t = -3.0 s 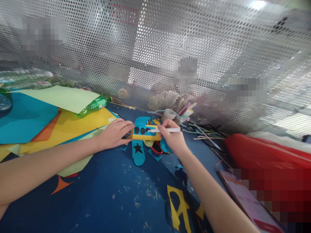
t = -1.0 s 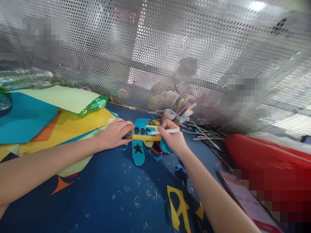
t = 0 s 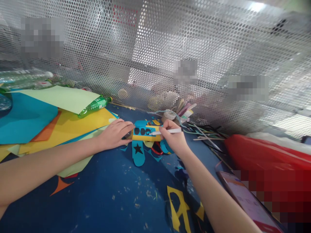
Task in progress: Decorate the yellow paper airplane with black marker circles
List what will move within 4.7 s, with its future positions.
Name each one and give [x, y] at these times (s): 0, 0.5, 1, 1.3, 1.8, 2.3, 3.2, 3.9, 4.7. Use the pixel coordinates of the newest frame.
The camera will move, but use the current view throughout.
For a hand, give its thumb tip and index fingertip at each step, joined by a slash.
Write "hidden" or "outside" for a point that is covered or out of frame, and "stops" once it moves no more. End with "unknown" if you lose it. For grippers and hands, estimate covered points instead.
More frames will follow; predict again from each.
yellow and blue paper airplane: [145, 134] [144, 134] [144, 134] [145, 134] [143, 128] [136, 118] [141, 123] [142, 130] [142, 134]
white marker pen: [166, 132] [166, 131] [166, 132] [166, 132] [188, 121] hidden hidden [174, 129] [165, 132]
scissors with red and yellow handles: [157, 148] [157, 148] [157, 148] [157, 148] [157, 148] [157, 140] [196, 145] stops
left hand: [133, 140]/[135, 128] [133, 139]/[135, 128] [133, 139]/[135, 128] [133, 139]/[135, 127] [132, 135]/[132, 124] [127, 125]/[124, 116] [130, 130]/[129, 119] [128, 133]/[132, 123] [128, 136]/[134, 126]
right hand: [159, 128]/[165, 132] [158, 127]/[164, 131] [158, 128]/[164, 131] [159, 128]/[164, 132] [195, 107]/[178, 113] [159, 146]/[162, 140] [196, 147]/[194, 143] [163, 123]/[165, 125] [156, 126]/[161, 132]

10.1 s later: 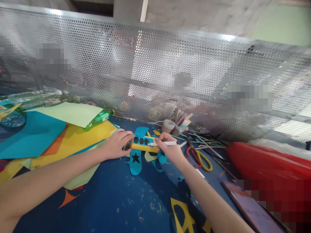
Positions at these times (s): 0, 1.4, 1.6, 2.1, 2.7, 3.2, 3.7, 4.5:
white marker pen: [163, 144] [165, 143] [165, 143] [164, 143] [165, 142] [165, 142] [165, 141] [173, 139]
right hand: [154, 138]/[160, 143] [156, 137]/[162, 143] [156, 137]/[162, 143] [156, 138]/[162, 143] [156, 136]/[162, 142] [156, 136]/[162, 142] [156, 136]/[163, 142] [165, 129]/[166, 135]

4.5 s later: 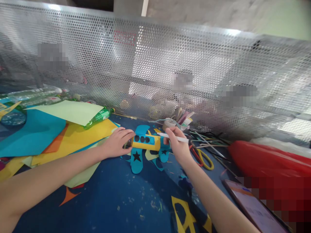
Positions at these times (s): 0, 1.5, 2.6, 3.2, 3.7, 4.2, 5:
white marker pen: [174, 137] [168, 141] stops
right hand: [166, 127]/[167, 133] [160, 134]/[164, 141] stops

